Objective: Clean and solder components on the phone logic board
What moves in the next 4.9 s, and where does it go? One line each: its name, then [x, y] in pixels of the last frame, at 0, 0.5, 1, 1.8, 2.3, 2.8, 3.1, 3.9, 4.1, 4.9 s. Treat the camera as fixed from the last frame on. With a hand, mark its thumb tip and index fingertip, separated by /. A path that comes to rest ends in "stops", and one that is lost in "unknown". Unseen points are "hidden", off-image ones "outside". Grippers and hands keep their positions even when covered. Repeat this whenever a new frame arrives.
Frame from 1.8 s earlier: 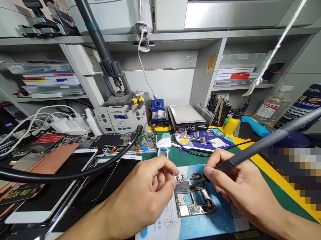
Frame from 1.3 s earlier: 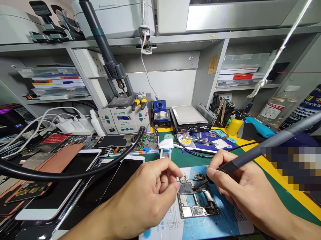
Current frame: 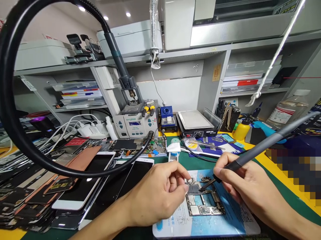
grey-handled soldering iron: [254, 152] [250, 154] [250, 155] [252, 155] [251, 155] [251, 156] stops
thin strand of solder wire: [191, 183] [190, 184] [191, 185] [190, 185] [190, 185] [191, 185] [191, 185] [191, 185] [191, 185] [191, 191]
left hand: [189, 189]/[190, 185] [190, 189]/[190, 188] [190, 190]/[190, 188] [189, 189]/[191, 185] [189, 188]/[191, 185] [188, 188]/[191, 185] [189, 189]/[192, 186] [189, 188]/[192, 186] [188, 189]/[192, 186] [186, 192]/[194, 190]

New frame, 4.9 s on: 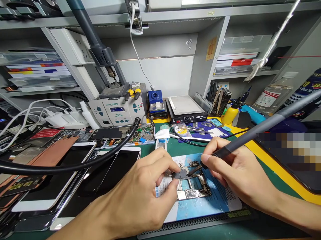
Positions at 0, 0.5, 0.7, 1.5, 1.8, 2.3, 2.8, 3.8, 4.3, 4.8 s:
left hand: [172, 179]/[181, 177] [170, 178]/[174, 186] [171, 178]/[174, 187] [170, 179]/[174, 189] [172, 179]/[174, 188] [171, 179]/[173, 189] [171, 178]/[174, 187] [170, 177]/[175, 186] [173, 176]/[178, 185] [173, 177]/[177, 187]
right hand: [198, 156]/[210, 165] [197, 156]/[209, 165] [198, 156]/[211, 165] [199, 156]/[210, 165] [199, 156]/[210, 165] [200, 155]/[209, 162] [198, 156]/[209, 164] [199, 158]/[211, 165] [204, 152]/[214, 162] [207, 150]/[215, 160]

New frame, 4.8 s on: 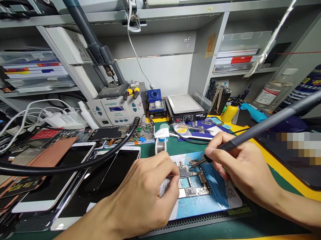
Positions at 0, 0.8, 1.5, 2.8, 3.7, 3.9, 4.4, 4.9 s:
grey-handled soldering iron: [246, 136] [245, 138] [244, 138] [226, 175] [229, 169] [231, 165] [240, 132] [226, 122]
thin strand of solder wire: [178, 176] [179, 176] [179, 176] [184, 166] [183, 168] [183, 168] [181, 172] [181, 166]
left hand: [173, 175]/[178, 185] [174, 175]/[178, 184] [174, 175]/[179, 184] [177, 170]/[177, 178] [175, 171]/[174, 179] [174, 169]/[173, 178] [177, 173]/[175, 178] [179, 166]/[176, 167]
right hand: [206, 148]/[215, 158] [207, 154]/[214, 163] [204, 154]/[212, 163] [197, 168]/[191, 161] [192, 166]/[189, 159] [192, 161]/[191, 153] [207, 124]/[203, 127] [204, 117]/[207, 127]

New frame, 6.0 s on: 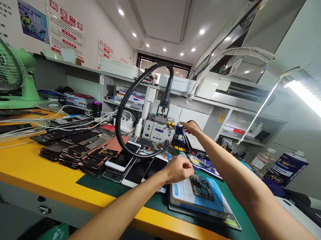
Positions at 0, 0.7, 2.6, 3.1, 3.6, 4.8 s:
right hand: [180, 123]/[182, 123] [191, 144]/[190, 145] [198, 156]/[198, 160] [198, 157]/[199, 161] [196, 157]/[196, 159] [207, 169]/[210, 174]

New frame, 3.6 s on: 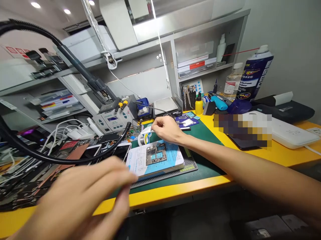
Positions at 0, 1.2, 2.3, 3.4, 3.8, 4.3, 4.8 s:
thin strand of solder wire: hidden [150, 130] [144, 139] [149, 136] stops
left hand: [122, 189]/[131, 178] [146, 131]/[148, 131] [144, 132]/[142, 141] [148, 139]/[147, 145] stops
right hand: [147, 126]/[151, 127] [152, 136]/[155, 139] [143, 145]/[150, 148] [148, 129]/[155, 135] stops

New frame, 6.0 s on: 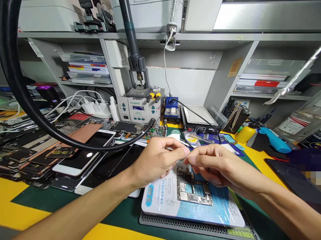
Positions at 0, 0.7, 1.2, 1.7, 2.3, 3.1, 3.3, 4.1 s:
left hand: [194, 150]/[186, 157] [189, 144]/[181, 151] [188, 143]/[181, 149] [186, 142]/[178, 149] [193, 150]/[185, 159] [190, 146]/[183, 157] [192, 148]/[185, 158] [188, 143]/[180, 153]
right hand: [188, 161]/[194, 170] [188, 158]/[194, 167] [191, 161]/[191, 167] [192, 163]/[191, 168] [187, 158]/[195, 166] [186, 159]/[193, 169] [183, 157]/[192, 169] [187, 167]/[196, 176]

